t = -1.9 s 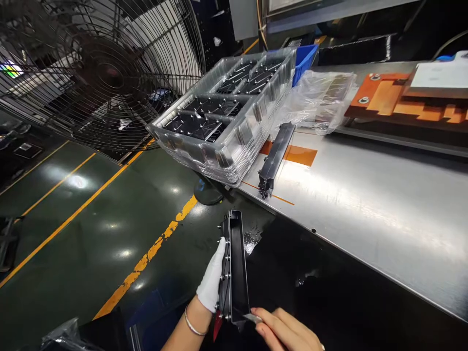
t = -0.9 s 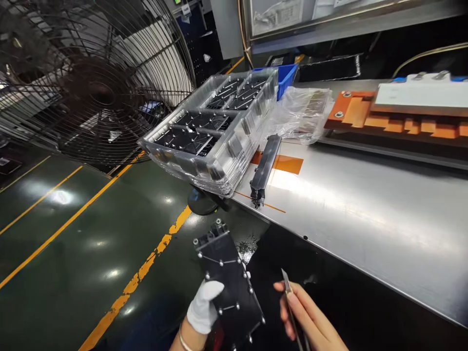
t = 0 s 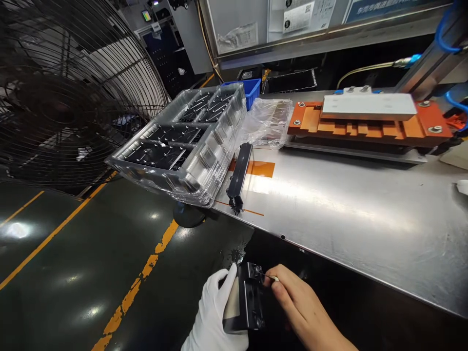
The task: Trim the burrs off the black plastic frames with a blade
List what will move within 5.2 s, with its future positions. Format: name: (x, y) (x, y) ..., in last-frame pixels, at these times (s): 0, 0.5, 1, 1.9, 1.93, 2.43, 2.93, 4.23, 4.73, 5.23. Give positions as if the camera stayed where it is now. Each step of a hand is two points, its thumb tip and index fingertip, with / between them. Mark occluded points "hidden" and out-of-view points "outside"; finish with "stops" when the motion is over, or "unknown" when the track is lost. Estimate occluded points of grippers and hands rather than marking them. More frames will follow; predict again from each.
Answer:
black plastic frame with metal plate: (244, 297) (245, 298) (242, 289) (231, 280) (231, 280) (217, 281) (218, 282) (219, 289) stops
metal trimming blade: (273, 280) (279, 273) (269, 295) (271, 286) (269, 286) (271, 318) (273, 286) (278, 322) (276, 320) (274, 322)
left hand: (235, 315)/(229, 269) (236, 322)/(230, 269) (234, 299)/(225, 262) (219, 296)/(226, 257) (218, 293)/(227, 256) (218, 280)/(236, 257) (219, 287)/(237, 259) (217, 300)/(243, 266) (217, 295)/(242, 263) (216, 293)/(240, 263)
right hand: (269, 283)/(269, 296) (271, 274)/(265, 277) (266, 302)/(266, 323) (271, 293)/(269, 311) (269, 293)/(267, 314) (258, 292)/(254, 310) (273, 288)/(263, 278) (266, 301)/(261, 321) (263, 299)/(260, 318) (263, 298)/(261, 320)

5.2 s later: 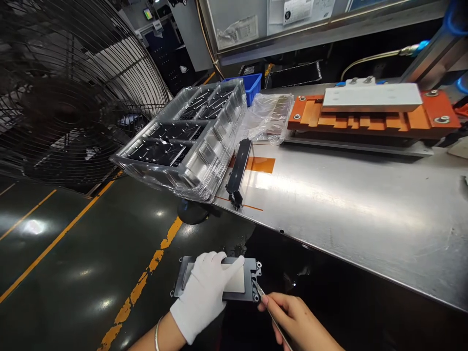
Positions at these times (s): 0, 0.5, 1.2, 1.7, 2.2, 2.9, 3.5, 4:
black plastic frame with metal plate: (217, 279) (217, 280) (217, 282) (218, 282) (218, 281) (219, 282) (226, 283) (228, 283)
metal trimming blade: (271, 312) (272, 310) (273, 300) (274, 294) (280, 282) (272, 288) (264, 293) (266, 302)
left hand: (216, 285)/(240, 257) (215, 284)/(240, 259) (216, 284)/(241, 262) (216, 288)/(241, 262) (216, 287)/(241, 259) (200, 278)/(218, 265) (224, 294)/(246, 296) (227, 300)/(248, 306)
right hand: (261, 289)/(259, 311) (261, 292)/(261, 313) (265, 292)/(266, 313) (272, 291)/(266, 299) (273, 285)/(266, 269) unknown

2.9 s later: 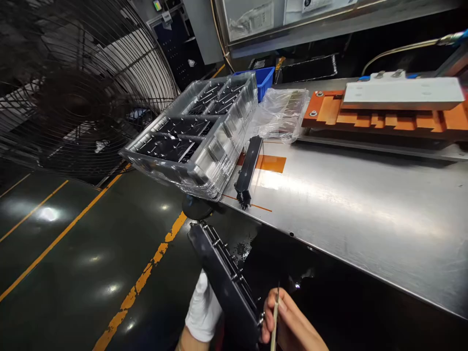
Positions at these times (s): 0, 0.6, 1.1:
black plastic frame with metal plate: (225, 283) (233, 285) (235, 285)
metal trimming blade: (280, 292) (272, 298) (275, 307)
left hand: (205, 277)/(224, 266) (231, 297)/(254, 300) (234, 304)/(255, 310)

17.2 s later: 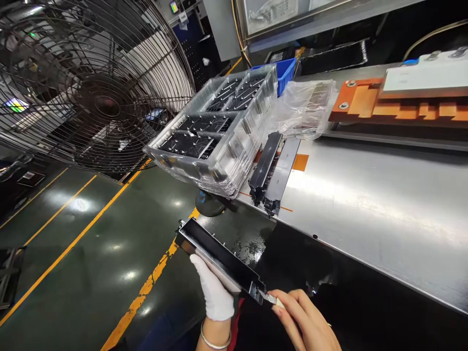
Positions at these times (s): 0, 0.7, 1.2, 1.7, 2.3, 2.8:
black plastic frame with metal plate: (219, 259) (243, 271) (236, 271) (251, 277) (262, 291) (263, 297)
metal trimming blade: hidden hidden (281, 291) (279, 323) (278, 282) (280, 282)
left hand: (195, 254)/(209, 239) (228, 241)/(246, 245) (222, 245)/(239, 247) (234, 244)/(253, 254) (248, 253)/(266, 279) (254, 260)/(270, 289)

